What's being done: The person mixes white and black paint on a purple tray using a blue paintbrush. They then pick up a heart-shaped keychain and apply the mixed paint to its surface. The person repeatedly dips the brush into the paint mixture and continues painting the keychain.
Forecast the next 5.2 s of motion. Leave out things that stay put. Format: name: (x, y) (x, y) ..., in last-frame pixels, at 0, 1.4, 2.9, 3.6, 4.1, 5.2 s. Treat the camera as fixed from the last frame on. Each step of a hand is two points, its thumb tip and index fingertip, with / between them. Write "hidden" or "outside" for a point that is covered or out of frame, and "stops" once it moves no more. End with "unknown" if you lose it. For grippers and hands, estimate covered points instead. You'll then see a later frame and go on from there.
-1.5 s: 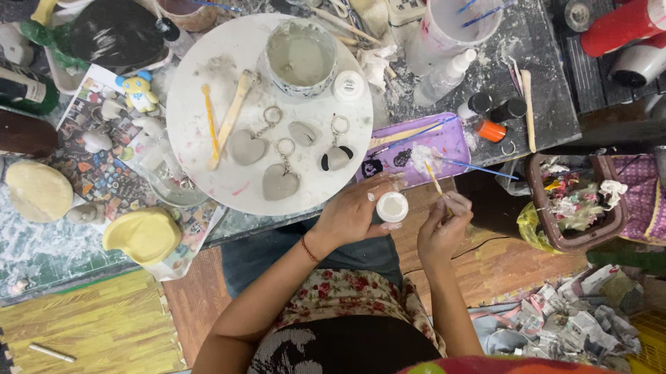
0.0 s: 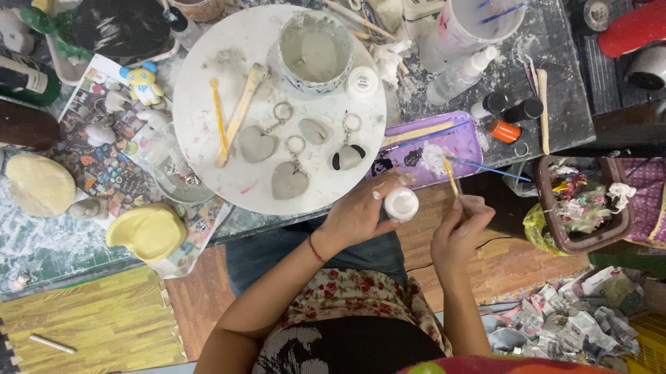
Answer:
yellow stick with white-coated tip: (452, 181) (437, 222) (539, 239) (447, 183) (459, 183) (461, 225)
left hand: (403, 222)/(400, 179) (401, 213)/(402, 178) stops
right hand: (457, 203)/(462, 204) (452, 241)/(458, 232) (543, 268)/(553, 267) (448, 201)/(451, 202) (454, 200)/(465, 203) (483, 236)/(483, 233)

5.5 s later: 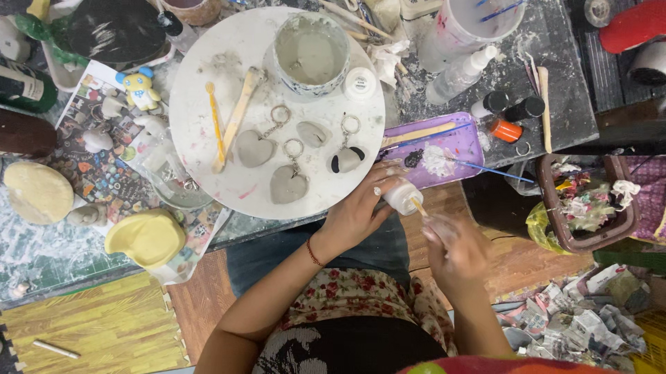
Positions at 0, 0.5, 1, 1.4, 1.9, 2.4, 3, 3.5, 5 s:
white paint bottle: (402, 195) (400, 194) (398, 194) (402, 204) (393, 222) (337, 201) (333, 174) (319, 183) (165, 147)
white bottle cap: (360, 83) (360, 83) (360, 83) (360, 83) (360, 83) (360, 83) (350, 166) (326, 180) (164, 133)
yellow stick with white-coated tip: (426, 215) (448, 222) (488, 209) (471, 184) (466, 183) (396, 66) (418, 145) (380, 153) (69, 136)
left hand: (393, 211)/(400, 177) (394, 210)/(393, 175) (394, 210)/(390, 176) (404, 221)/(403, 184) (399, 250)/(393, 204) (341, 244)/(322, 195) (316, 214)/(311, 175) (278, 214)/(306, 188) (148, 205)/(95, 177)
right hand: (427, 226)/(433, 225) (468, 227)/(468, 225) (490, 224)/(508, 225) (477, 203)/(480, 205) (478, 192)/(468, 192) (354, 110)/(385, 77) (360, 194)/(390, 180) (336, 209)/(362, 196) (120, 203)/(96, 162)

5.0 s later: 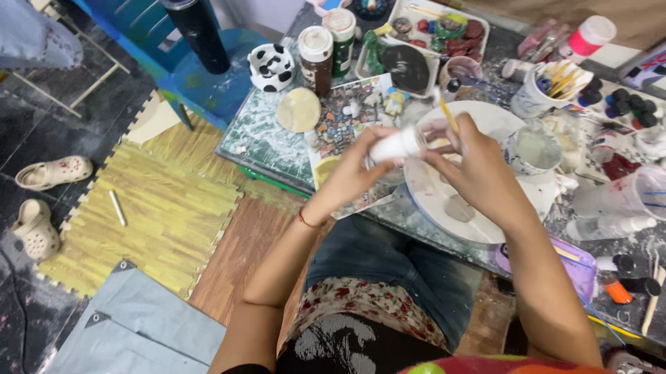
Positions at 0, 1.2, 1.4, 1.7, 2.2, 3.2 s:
white paint bottle: (393, 148) (329, 145) stops
white bottle cap: (414, 140) (327, 138) stops
yellow stick with white-coated tip: (447, 113) (543, 246) (559, 264) (560, 272) (537, 264) (539, 262)
blue paintbrush: (604, 323) (604, 323) (604, 323) (604, 323) (604, 312) (591, 311)
left hand: (397, 167)/(394, 135) (535, 264)/(548, 252) (548, 277)/(558, 270) (536, 275)/(550, 265) (509, 266)/(536, 257) (504, 266)/(534, 255)
right hand: (422, 154)/(438, 130) (540, 264)/(521, 265) (593, 316)/(584, 313) (594, 331)/(592, 329) (612, 335)/(604, 338) (591, 350)/(589, 352)

